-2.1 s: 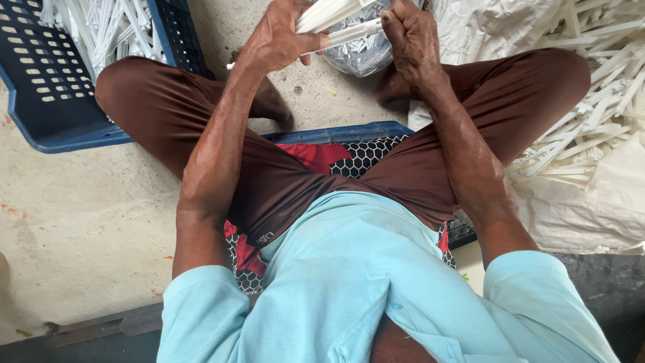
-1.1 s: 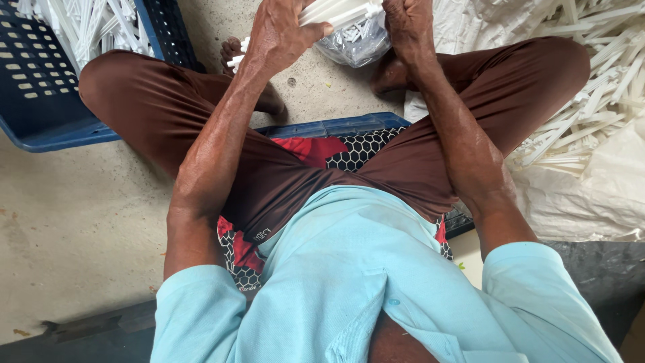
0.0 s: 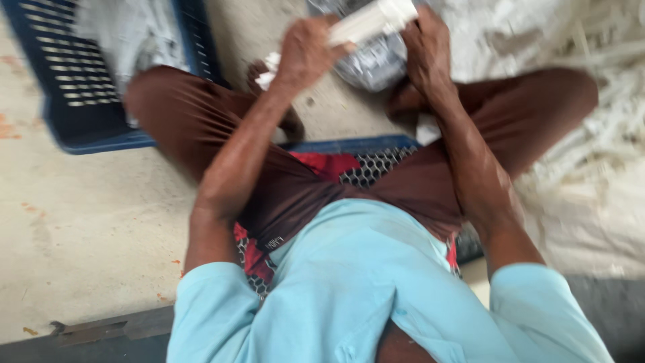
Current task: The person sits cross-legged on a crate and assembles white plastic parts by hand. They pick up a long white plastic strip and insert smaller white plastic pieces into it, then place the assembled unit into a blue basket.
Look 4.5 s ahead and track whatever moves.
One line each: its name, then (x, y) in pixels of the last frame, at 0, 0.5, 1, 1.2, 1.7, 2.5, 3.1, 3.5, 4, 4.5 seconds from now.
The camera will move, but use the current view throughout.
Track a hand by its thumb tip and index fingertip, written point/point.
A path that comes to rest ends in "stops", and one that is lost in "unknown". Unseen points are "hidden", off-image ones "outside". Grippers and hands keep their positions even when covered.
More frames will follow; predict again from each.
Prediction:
bundle of long white plastic strips: (343, 34) (338, 16) outside (322, 11) (318, 5) outside outside outside outside outside
left hand: (353, 51)/(341, 30) (348, 20)/(337, 10) outside (321, 21)/outside (326, 4)/outside outside outside outside outside outside
right hand: (407, 25)/(406, 24) outside/(396, 1) outside outside outside outside outside outside outside outside

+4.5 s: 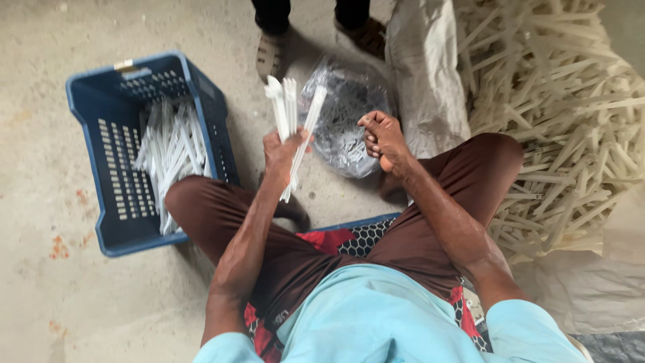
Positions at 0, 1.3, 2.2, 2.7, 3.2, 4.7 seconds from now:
bundle of long white plastic strips: (288, 131) (293, 110) (293, 133) (312, 130) (314, 132) (333, 142)
single long white plastic strip: (305, 136) (322, 143) (363, 96) hidden hidden hidden
left hand: (305, 134)/(305, 130) (309, 117)/(305, 113) (294, 123)/(291, 120) (316, 118)/(307, 123) (324, 115)/(313, 119) (345, 143)/(342, 139)
right hand: (365, 118)/(363, 124) (352, 109)/(349, 110) (419, 88)/(414, 88) (274, 42)/(281, 52) unknown

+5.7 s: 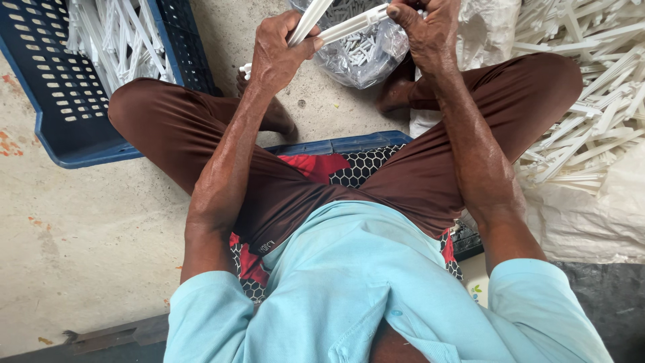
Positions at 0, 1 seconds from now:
right hand: (390, 8)/(396, 6) (389, 7)/(384, 28)

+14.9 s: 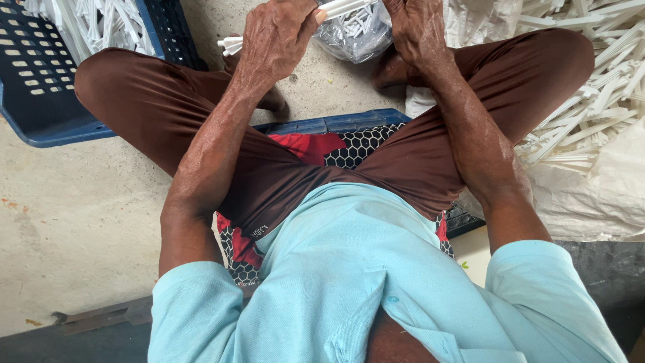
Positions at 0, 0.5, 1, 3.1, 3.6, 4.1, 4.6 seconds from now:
handful of long white plastic strips: hidden hidden hidden hidden hidden (505, 59) (589, 103)
left hand: (326, 13)/(316, 15) (325, 11)/(316, 6) (326, 13)/(314, 9) (300, 21)/(302, 5) (290, 18)/(285, 11) (303, 8)/outside outside

